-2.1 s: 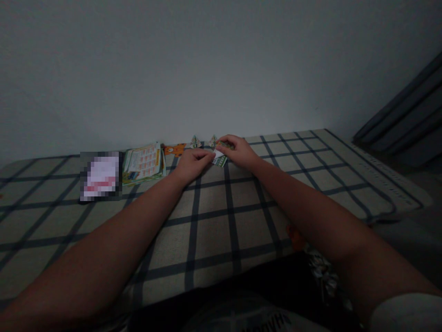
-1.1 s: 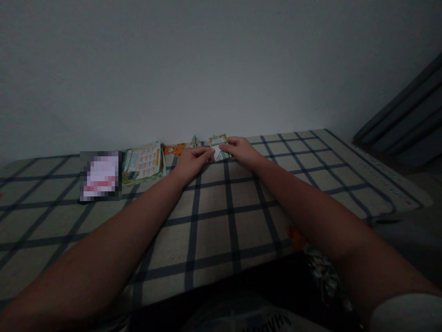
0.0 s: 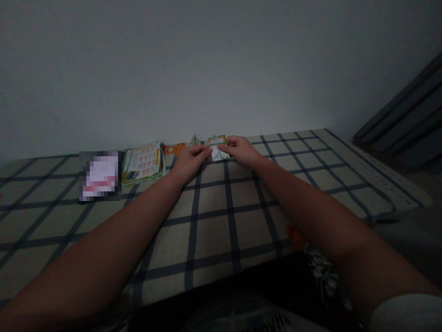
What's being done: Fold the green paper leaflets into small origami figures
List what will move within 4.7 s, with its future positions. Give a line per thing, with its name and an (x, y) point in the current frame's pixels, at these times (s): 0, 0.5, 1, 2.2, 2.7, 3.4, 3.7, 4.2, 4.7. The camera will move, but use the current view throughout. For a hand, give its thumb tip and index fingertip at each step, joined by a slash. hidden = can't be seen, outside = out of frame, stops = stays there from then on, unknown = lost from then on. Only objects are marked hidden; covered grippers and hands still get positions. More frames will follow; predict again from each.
right hand: (215, 146)/(225, 150) (214, 148)/(218, 151) (214, 151)/(215, 151) (218, 146)/(217, 147) stops

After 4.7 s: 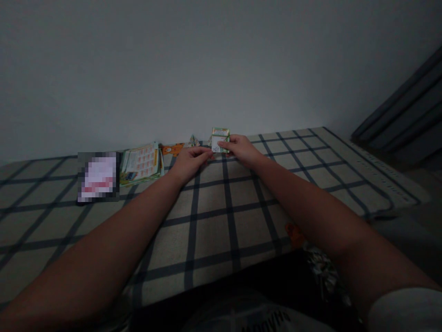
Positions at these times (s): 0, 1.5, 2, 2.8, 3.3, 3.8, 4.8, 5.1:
green and white folded paper leaflet: (220, 141) (215, 152) (215, 152) (208, 145) (207, 148) (207, 149) (208, 149) (206, 146)
left hand: (213, 153)/(214, 156) (212, 152)/(207, 157) (211, 151)/(207, 156) (207, 142)/(205, 146) (209, 144)/(210, 149) (209, 149)/(210, 141) (215, 152)/(215, 145) (212, 148)/(210, 141)
right hand: (217, 144)/(217, 145) (214, 150)/(218, 153) (215, 149)/(224, 150) (213, 151)/(216, 151) (213, 158)/(213, 153) (214, 159)/(211, 152) (214, 148)/(219, 148) (215, 148)/(215, 147)

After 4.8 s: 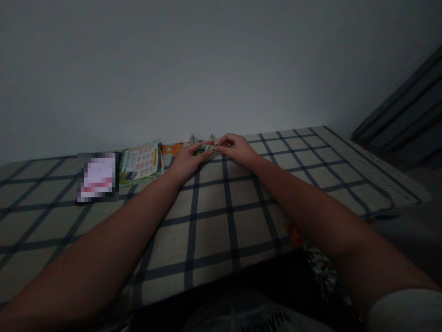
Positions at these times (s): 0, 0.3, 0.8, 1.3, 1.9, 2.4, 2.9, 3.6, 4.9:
left hand: (215, 151)/(214, 145) (212, 148)/(210, 140) (213, 148)/(211, 143) (213, 149)/(212, 145) (212, 147)/(212, 147) (215, 150)/(211, 148) (212, 147)/(211, 149) (210, 148)/(209, 151) (206, 144)/(206, 145)

